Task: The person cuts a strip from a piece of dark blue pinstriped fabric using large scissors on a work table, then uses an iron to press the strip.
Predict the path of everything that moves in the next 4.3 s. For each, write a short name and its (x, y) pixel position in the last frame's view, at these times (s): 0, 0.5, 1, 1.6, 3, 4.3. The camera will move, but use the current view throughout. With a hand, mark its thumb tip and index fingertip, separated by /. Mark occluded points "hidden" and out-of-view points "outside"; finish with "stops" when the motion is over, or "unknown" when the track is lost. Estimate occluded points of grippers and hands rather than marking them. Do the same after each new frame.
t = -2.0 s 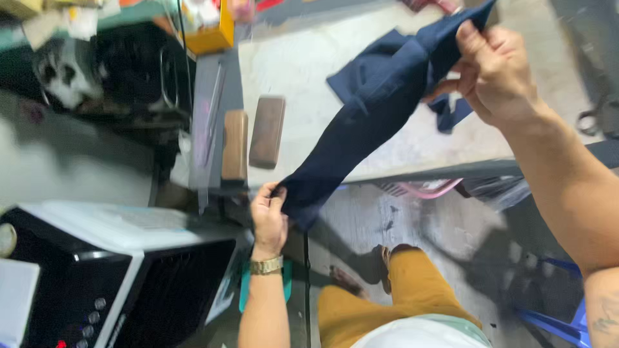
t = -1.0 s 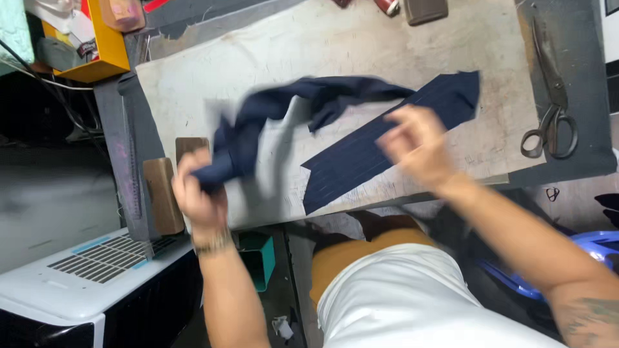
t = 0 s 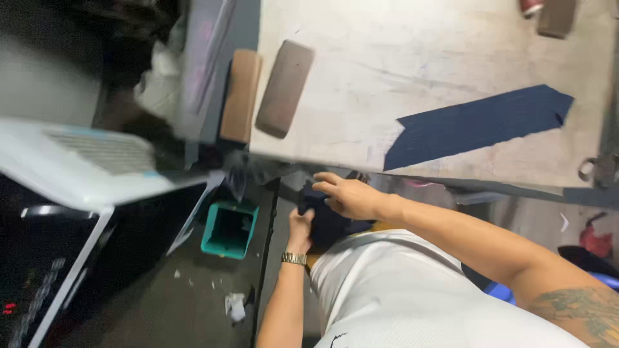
dark blue pinstriped fabric panel: (476, 126) (468, 126) (482, 118) (413, 100) (433, 96) (445, 111)
large tailor's scissors: (602, 166) (602, 166) (602, 166) (611, 135) (552, 172) (530, 177)
left hand: (316, 211)/(315, 204) (356, 225)/(354, 226) (396, 121)/(385, 124) (383, 68)/(377, 41) (504, 141)/(493, 138) (521, 145)/(519, 143)
right hand: (329, 202)/(317, 189) (523, 120)/(533, 111) (572, 114)/(577, 101) (610, 157)/(614, 147) (601, 187)/(583, 181) (570, 193)/(549, 180)

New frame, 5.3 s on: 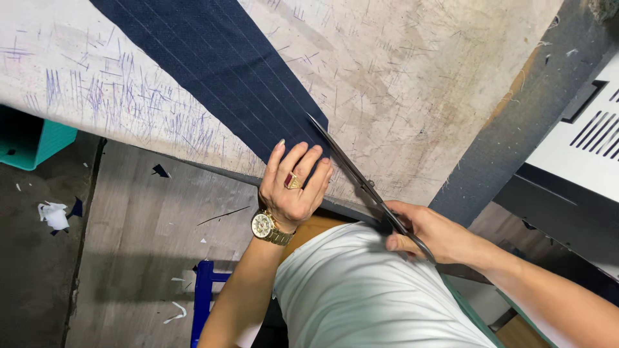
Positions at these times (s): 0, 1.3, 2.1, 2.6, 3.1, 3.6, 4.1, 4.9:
dark blue pinstriped fabric panel: (213, 53) (195, 39) outside outside outside outside outside outside
large tailor's scissors: (368, 187) (339, 153) (339, 148) (325, 135) (327, 140) (325, 131) (307, 117) (290, 94)
left hand: (331, 167)/(330, 161) (326, 168)/(328, 161) (286, 108)/(277, 102) (277, 102)/(275, 101) (274, 103)/(273, 103) (260, 70)/(248, 68) (254, 72)/(251, 70) (236, 67)/(242, 66)
right hand: (380, 246)/(375, 215) (343, 211)/(343, 182) (352, 210)/(349, 184) (326, 193)/(333, 162) (331, 197)/(334, 177) (336, 193)/(335, 167) (311, 178)/(314, 150) (293, 154)/(300, 133)

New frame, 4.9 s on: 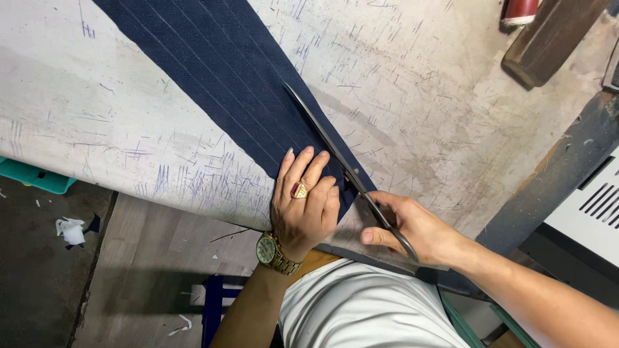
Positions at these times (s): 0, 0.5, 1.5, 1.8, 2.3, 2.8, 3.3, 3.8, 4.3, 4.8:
dark blue pinstriped fabric panel: (232, 82) (225, 69) (225, 67) (221, 64) (216, 63) (216, 64) (227, 74) (247, 105) (235, 100) (231, 96)
large tailor's scissors: (352, 176) (353, 174) (329, 141) (327, 139) (314, 119) (306, 104) (376, 111) (419, 252) (353, 258) (329, 266)
narrow dark blue fabric strip: hidden hidden hidden hidden hidden hidden (298, 81) (321, 113) (307, 109) (302, 109)
left hand: (334, 184)/(334, 177) (329, 184)/(331, 177) (317, 189)/(322, 182) (316, 189)/(321, 182) (316, 189)/(320, 180) (315, 189)/(321, 181) (320, 187)/(324, 183) (374, 219)/(390, 203) (353, 206)/(380, 190) (350, 208)/(376, 191)
right hand: (358, 235)/(356, 207) (361, 239)/(361, 215) (333, 205)/(338, 181) (330, 202)/(337, 186) (318, 188)/(328, 172) (313, 175)/(322, 155) (383, 189)/(373, 158) (424, 299)/(414, 288) (334, 322)/(329, 316) (306, 306)/(308, 297)

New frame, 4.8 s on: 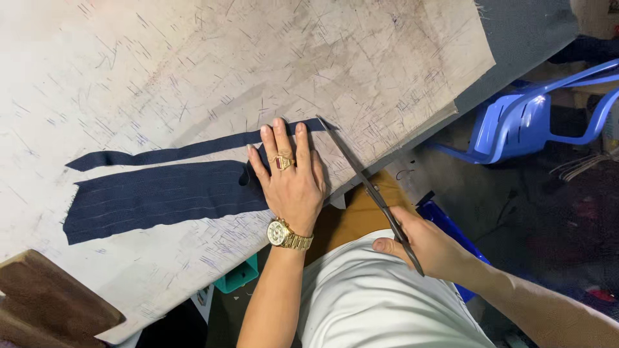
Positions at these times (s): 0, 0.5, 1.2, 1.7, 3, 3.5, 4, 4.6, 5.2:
dark blue pinstriped fabric panel: (169, 193) (179, 196) (179, 196) (195, 195) (255, 163) (264, 164) (263, 165) (255, 163) (254, 162)
large tailor's scissors: (371, 189) (461, 161) outside (428, 45) (443, 99) (437, 104) (438, 104) (431, 103) (412, 110)
narrow dark blue fabric strip: (198, 149) (208, 145) (315, 32) (316, 15) stops
left hand: (310, 150)/(300, 123) (331, 145)/(327, 113) (426, 66)/(398, 62) (357, 170)/(339, 175) (387, 141)/(381, 142) (386, 144)/(381, 143) (387, 146)/(381, 145) (339, 167)/(311, 173) (342, 163)/(310, 168)
right hand: (376, 238)/(384, 224) (458, 221)/(440, 195) (502, 53)/(480, 39) (483, 80)/(472, 76) (505, 131)/(474, 102) (496, 139)/(465, 106) (494, 137)/(470, 107) (494, 138)/(468, 109) (469, 144)/(451, 122)

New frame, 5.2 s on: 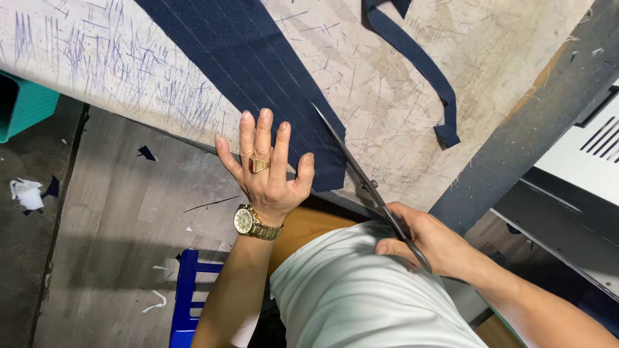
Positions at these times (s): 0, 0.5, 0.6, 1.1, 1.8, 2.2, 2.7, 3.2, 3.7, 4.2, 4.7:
dark blue pinstriped fabric panel: (237, 53) (235, 48) (236, 49) (234, 43) (228, 37) (227, 39) (222, 33) (226, 36) (225, 39) (228, 43) (232, 48)
large tailor's scissors: (369, 187) (357, 169) (357, 168) (348, 155) (337, 140) (332, 132) (314, 111) (309, 102) (299, 88) (283, 65) (266, 43)
left hand: (310, 154)/(287, 123) (310, 152)/(287, 121) (310, 153)/(288, 122) (309, 152)/(287, 122) (308, 149)/(287, 121) (308, 148)/(288, 120) (267, 116)/(241, 92) (266, 116)/(246, 93) (265, 118)/(246, 95) (266, 123)/(249, 102) (118, 10)/outside
right hand: (376, 247)/(375, 222) (360, 234)/(362, 202) (361, 233)/(364, 204) (354, 222)/(357, 189) (342, 207)/(345, 182) (333, 201)/(340, 182) (314, 181)/(323, 155) (309, 177)/(316, 150) (297, 162)/(309, 142) (277, 137)/(293, 119) (259, 118)/(279, 102)

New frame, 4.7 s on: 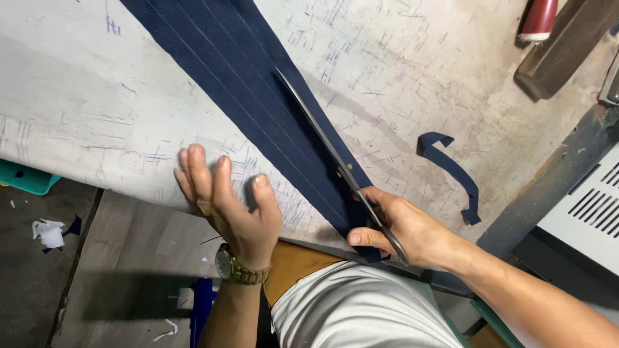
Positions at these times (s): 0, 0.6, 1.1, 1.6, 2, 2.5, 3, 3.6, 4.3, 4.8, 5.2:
dark blue pinstriped fabric panel: (261, 102) (261, 102) (261, 102) (261, 102) (261, 102) (261, 102) (283, 143) (325, 190) stops
large tailor's scissors: (344, 170) (336, 157) (330, 148) (318, 129) (314, 124) (445, 224) (385, 281) (333, 296) (326, 268) (321, 259) outside
narrow dark blue fabric strip: hidden hidden hidden hidden hidden (363, 171) (352, 167) (365, 153) (348, 138) (343, 137) (348, 141)
left hand: (258, 175)/(225, 157) (263, 174)/(231, 154) (263, 174)/(233, 154) (262, 171)/(232, 153) (255, 175)/(234, 159) (294, 187)/(290, 174) (366, 171)/(353, 163) (360, 204)/(386, 189) (348, 200)/(367, 174) (344, 197)/(367, 173) (351, 152)/(353, 128)
right hand: (349, 237)/(351, 210) (340, 223)/(344, 196) (331, 219)/(339, 192) (318, 196)/(327, 175) (313, 192)/(324, 171) (429, 279)/(429, 277) (360, 324)/(362, 297) (309, 344)/(306, 338) (302, 326)/(298, 298) (285, 309)/(289, 309) (378, 344)/outside

